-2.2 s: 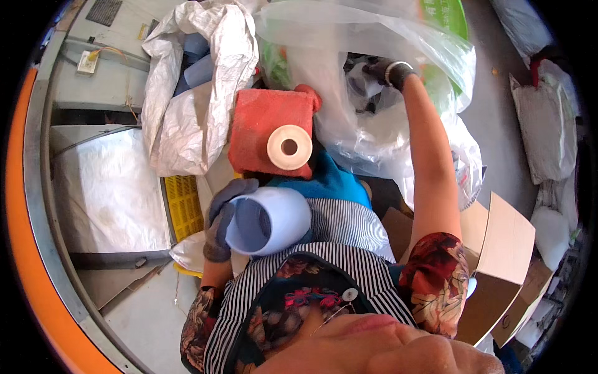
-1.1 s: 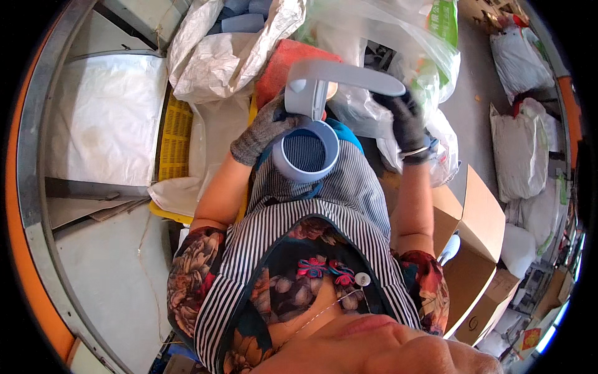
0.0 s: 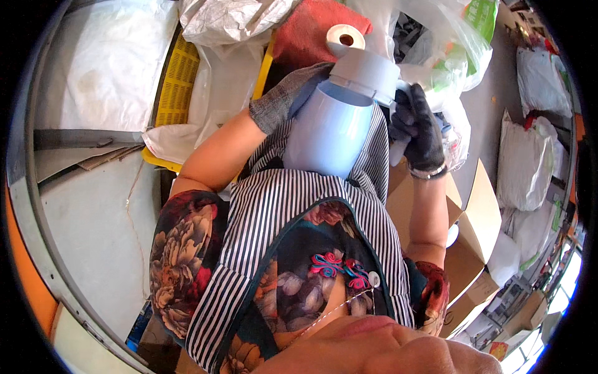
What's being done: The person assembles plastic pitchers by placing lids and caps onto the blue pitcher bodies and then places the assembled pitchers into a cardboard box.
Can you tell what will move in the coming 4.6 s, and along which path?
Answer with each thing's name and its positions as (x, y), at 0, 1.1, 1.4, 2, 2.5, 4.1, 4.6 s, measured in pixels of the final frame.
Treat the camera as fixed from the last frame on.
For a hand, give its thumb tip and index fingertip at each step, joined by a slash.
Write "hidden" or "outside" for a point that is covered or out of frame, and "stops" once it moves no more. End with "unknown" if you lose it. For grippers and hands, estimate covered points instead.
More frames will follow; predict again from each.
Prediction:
blue pitcher body: (327, 133) (323, 137) (325, 135) (283, 80) (327, 22) (349, 93) (349, 84)
grey pitcher lid with handle: (366, 75) (345, 84) (342, 83) (255, 18) outside (349, 55) (342, 34)
blue pitcher cap: hidden hidden hidden hidden hidden (438, 127) (454, 127)
cream tape roll: (346, 40) (346, 40) (346, 40) (353, 36) (395, 27) (372, 25) (372, 25)
left hand: (342, 85)/(350, 68) (340, 86)/(344, 78) (330, 97)/(339, 77) (250, 35)/(241, 18) (345, 17)/outside (294, 76)/(328, 58) (310, 55)/(300, 18)
right hand: (415, 92)/(400, 99) (385, 91)/(373, 96) (381, 90)/(371, 98) (332, 55)/(342, 34) (386, 27)/(399, 12) (428, 118)/(436, 125) (452, 129)/(461, 137)

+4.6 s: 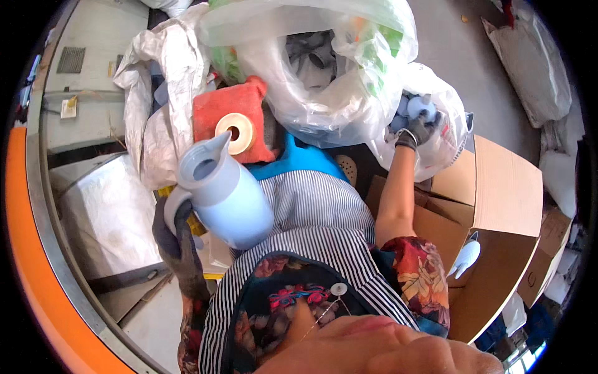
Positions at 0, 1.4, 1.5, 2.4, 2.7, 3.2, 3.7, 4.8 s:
blue pitcher body: (234, 206) (186, 185) (188, 204) (467, 285) (457, 216) hidden hidden hidden
grey pitcher lid with handle: (204, 169) (228, 166) (224, 188) (496, 318) (473, 220) hidden hidden hidden
blue pitcher cap: (421, 109) (225, 182) (217, 201) (489, 350) (480, 225) (472, 241) stops
blue pitcher body: (148, 250) (148, 250) (148, 250) (148, 250) (148, 250) (148, 250) (158, 202) (246, 145)
left hand: (187, 220)/(165, 198) (240, 224)/(222, 211) (218, 216)/(200, 191) (321, 238)/(329, 196) (293, 184)/(299, 166) (177, 180)/(168, 176) (200, 192)/(198, 193) (264, 177)/(254, 148)
right hand: (421, 112)/(438, 113) (237, 150)/(241, 114) (243, 180)/(239, 140) (496, 311)/(510, 294) (463, 232)/(463, 227) (484, 219)/(490, 203) (326, 158)/(309, 136) (251, 185)/(273, 143)

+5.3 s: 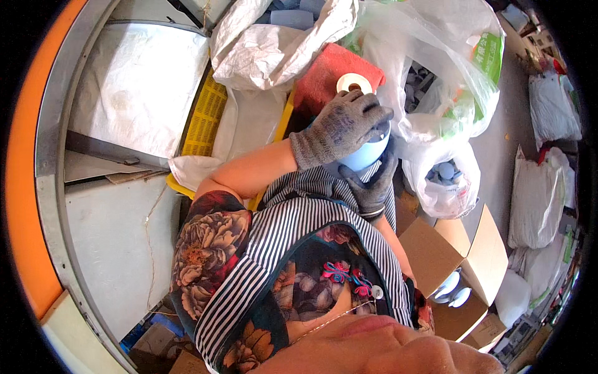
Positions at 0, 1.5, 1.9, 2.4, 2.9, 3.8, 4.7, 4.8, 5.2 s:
blue pitcher body: (364, 145) (344, 138) (333, 143) (343, 140) (348, 135) (337, 137) (360, 199) stops
grey pitcher lid with handle: hidden hidden hidden hidden hidden (416, 99) (393, 94) (391, 98) (387, 112)
large clear plastic bag with green print: (428, 75) (428, 75) (424, 83) (433, 102) (431, 108) stops
left hand: (377, 137)/(384, 117) (296, 117)/(305, 111) (303, 125)/(313, 116) (313, 116)/(322, 110) (308, 114)/(318, 111) (297, 113)/(313, 107) (389, 161)/(399, 155) (390, 164)/(400, 158) (374, 154)/(384, 158)
right hand: (340, 172)/(392, 141) (427, 103)/(436, 90) (469, 100)/(464, 91) (469, 130)/(471, 122) (382, 110)/(385, 107) (423, 104)/(429, 102) (420, 95)/(405, 99) (408, 118)/(399, 99) (398, 106)/(388, 95)

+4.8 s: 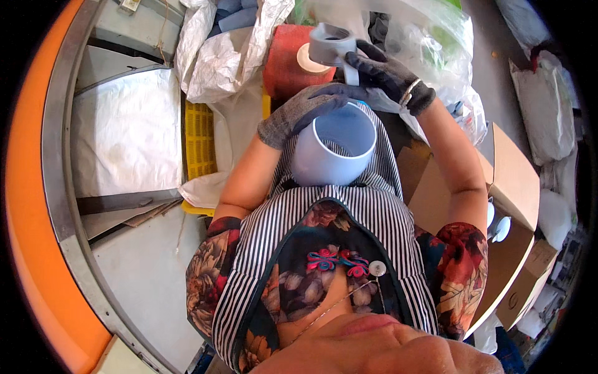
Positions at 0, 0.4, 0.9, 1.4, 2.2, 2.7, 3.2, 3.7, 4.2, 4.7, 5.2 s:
blue pitcher body: (334, 145) (328, 143) (321, 141) (331, 142) (340, 144) (337, 144) (341, 149) (326, 144) (290, 53) (304, 59) (286, 58)
grey pitcher lid with handle: (333, 47) (337, 61) (379, 53) (341, 74) (339, 85) (341, 94) (348, 100) (321, 94) (285, 17) (292, 29) (281, 24)
cream tape roll: (313, 58) (313, 58) (313, 58) (313, 58) (313, 58) (313, 58) (313, 58) (315, 55) (381, 43) outside (347, 29)
left hand: (345, 102)/(360, 95) (327, 99)/(344, 100) (308, 88)/(327, 94) (311, 80)/(325, 80) (310, 83)/(321, 80) (304, 78)/(328, 83) (342, 107)/(341, 97) (326, 123)/(317, 94) (296, 47)/(270, 12) (308, 43)/(282, 3) (298, 35)/(283, 11)
right hand: (352, 56)/(345, 46) (343, 51)/(333, 46) (401, 52)/(402, 49) (368, 73)/(361, 85) (363, 73)/(356, 79) (364, 79)/(361, 89) (368, 95)/(366, 89) (334, 63)/(327, 44) (372, 31)/(372, 21) (280, 10)/outside (338, 42)/(336, 23)

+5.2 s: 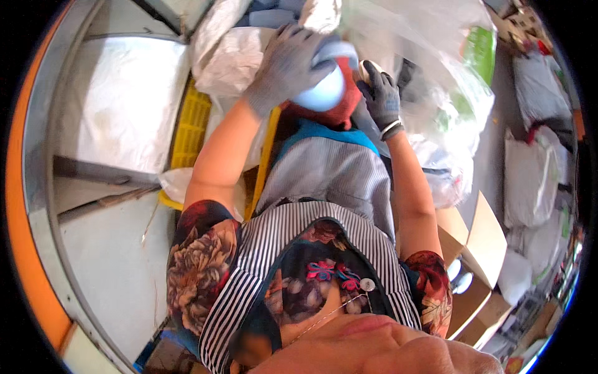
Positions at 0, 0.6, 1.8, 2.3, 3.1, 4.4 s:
blue pitcher body: (320, 86) (301, 136) (308, 144) (316, 148) (321, 74) (465, 295)
grey pitcher lid with handle: (329, 51) (238, 128) (335, 116) (361, 136) (389, 83) (480, 302)
blue pitcher cap: hidden hidden (507, 163) (391, 125) (405, 83) (485, 305)
cream tape roll: (371, 72) (372, 46) stops
left hand: (340, 70)/(336, 40) (251, 152)/(254, 136) (293, 117)/(289, 82) (334, 129)/(340, 99) (376, 116)/(387, 92) (416, 138)/(425, 129)
right hand: (364, 84)/(370, 67) (429, 182)/(434, 181) (481, 170)/(496, 170) (383, 188)/(373, 115) (399, 79)/(409, 57) (477, 298)/(480, 292)

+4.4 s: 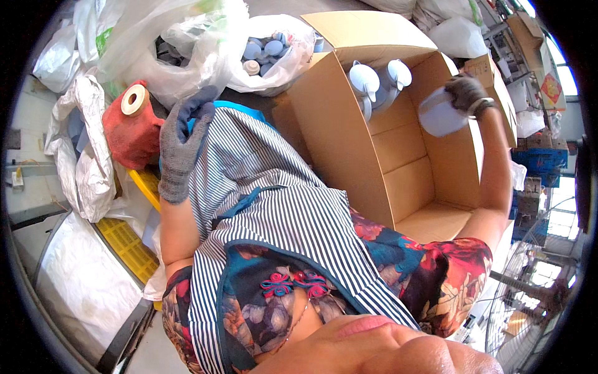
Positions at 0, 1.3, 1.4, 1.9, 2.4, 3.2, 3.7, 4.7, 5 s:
blue pitcher body: (440, 114) hidden hidden hidden hidden hidden (449, 101) stops
grey pitcher lid with handle: (460, 101) hidden hidden hidden hidden hidden (442, 70) hidden hidden
blue pitcher body: hidden (155, 217) (138, 226) (97, 154) (139, 137) (133, 151) (142, 186) (144, 193) (145, 192)
left hand: (200, 111)/(198, 93) (139, 231)/(139, 235) (118, 233)/(119, 235) (88, 201)/(75, 193) (134, 146)/(123, 131) (54, 118)/(54, 105) (97, 150)/(103, 135) (96, 132)/(106, 120) (88, 138)/(99, 127)
right hand: (454, 100)/(450, 93) outside (183, 37)/(165, 34) (90, 183)/(72, 111) (146, 166)/(127, 102) (133, 171)/(118, 107) (257, 34)/(258, 32) (184, 22)/(184, 18) (199, 40)/(199, 37)

